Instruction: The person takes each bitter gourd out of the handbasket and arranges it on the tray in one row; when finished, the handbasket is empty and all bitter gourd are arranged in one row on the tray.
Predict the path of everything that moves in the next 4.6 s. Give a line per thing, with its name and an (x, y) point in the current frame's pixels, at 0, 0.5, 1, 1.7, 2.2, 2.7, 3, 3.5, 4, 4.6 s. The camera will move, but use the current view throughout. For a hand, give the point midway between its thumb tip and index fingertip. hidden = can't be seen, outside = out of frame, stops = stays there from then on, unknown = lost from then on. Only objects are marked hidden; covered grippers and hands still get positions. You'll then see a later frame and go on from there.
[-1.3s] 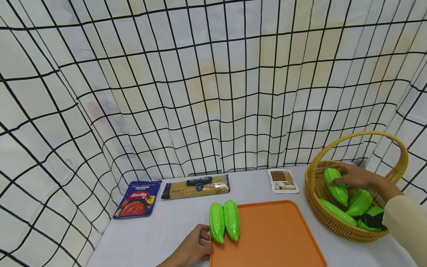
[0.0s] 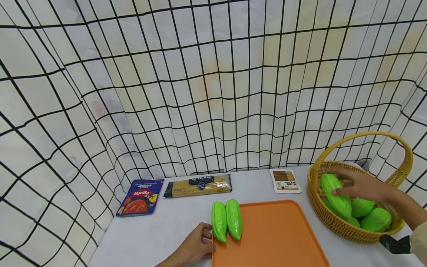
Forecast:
green bitter gourd: (336, 196) (334, 201) (325, 207) (306, 212) (297, 216) (290, 219) (285, 221) (282, 222) (278, 222) (271, 221)
right hand: (320, 179) (317, 184) (308, 190) (291, 196) (282, 200) (274, 203) (270, 204) (267, 206) (263, 206) (257, 205)

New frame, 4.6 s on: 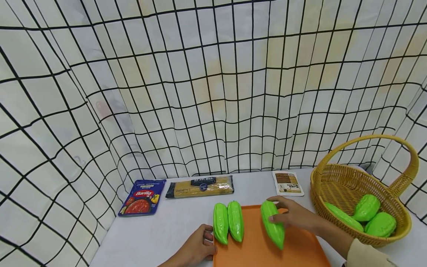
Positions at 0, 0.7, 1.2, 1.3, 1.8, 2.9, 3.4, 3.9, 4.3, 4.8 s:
green bitter gourd: (273, 224) (264, 225) (257, 222) (256, 222) (251, 223) stops
right hand: (259, 207) (250, 209) (245, 207) (243, 208) (239, 209) (243, 205) (263, 198) (296, 188) (323, 187) (334, 178)

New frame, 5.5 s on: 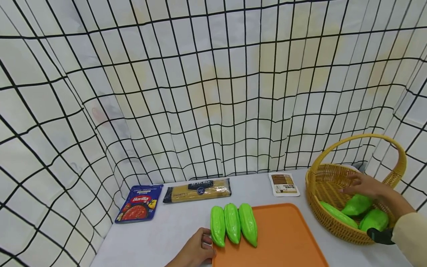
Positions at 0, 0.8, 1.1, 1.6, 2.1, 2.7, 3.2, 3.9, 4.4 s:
green bitter gourd: (357, 205) (347, 200) (341, 198) (341, 198) (342, 199) (339, 200) (338, 199) (341, 192) (339, 188)
right hand: (335, 181) (322, 179) (321, 177) (329, 181) (328, 184) (323, 189) (321, 190) (324, 182) (324, 176)

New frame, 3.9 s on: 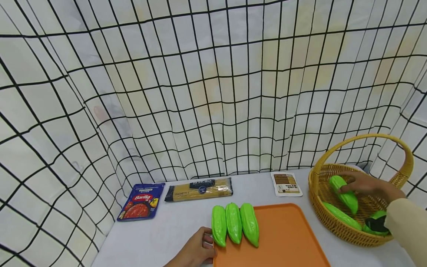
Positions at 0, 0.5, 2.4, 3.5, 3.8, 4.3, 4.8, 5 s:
green bitter gourd: (344, 194) (342, 189) (334, 212) (310, 220) (306, 222) (297, 222) (288, 221) (284, 220)
right hand: (328, 182) (328, 177) (314, 194) (292, 204) (287, 206) (279, 206) (270, 205) (267, 205)

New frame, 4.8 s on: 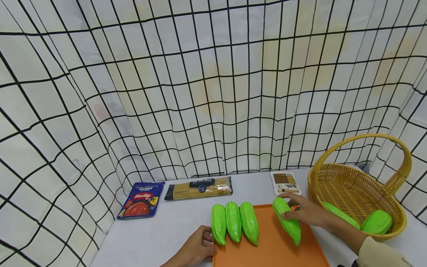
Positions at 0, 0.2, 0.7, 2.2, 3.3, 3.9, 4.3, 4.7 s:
green bitter gourd: (287, 220) (283, 219) (273, 218) (264, 222) stops
right hand: (270, 204) (266, 204) (257, 204) (251, 208) (280, 205) (310, 199) (315, 195) (315, 185)

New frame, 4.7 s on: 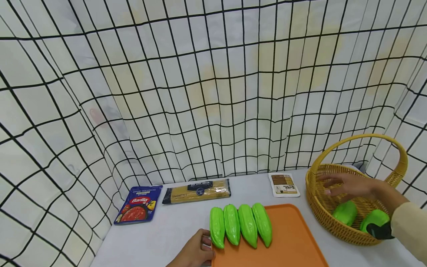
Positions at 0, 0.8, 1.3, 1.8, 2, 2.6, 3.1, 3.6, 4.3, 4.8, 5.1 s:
green bitter gourd: (345, 213) (339, 208) (338, 207) (339, 209) (339, 210) (341, 211) (339, 202) (343, 194) (344, 198) (330, 209) (322, 214)
right hand: (313, 186) (322, 196) (323, 199) (324, 204) (324, 207) (325, 207) (324, 196) (329, 184) (329, 183) (311, 191) (304, 196)

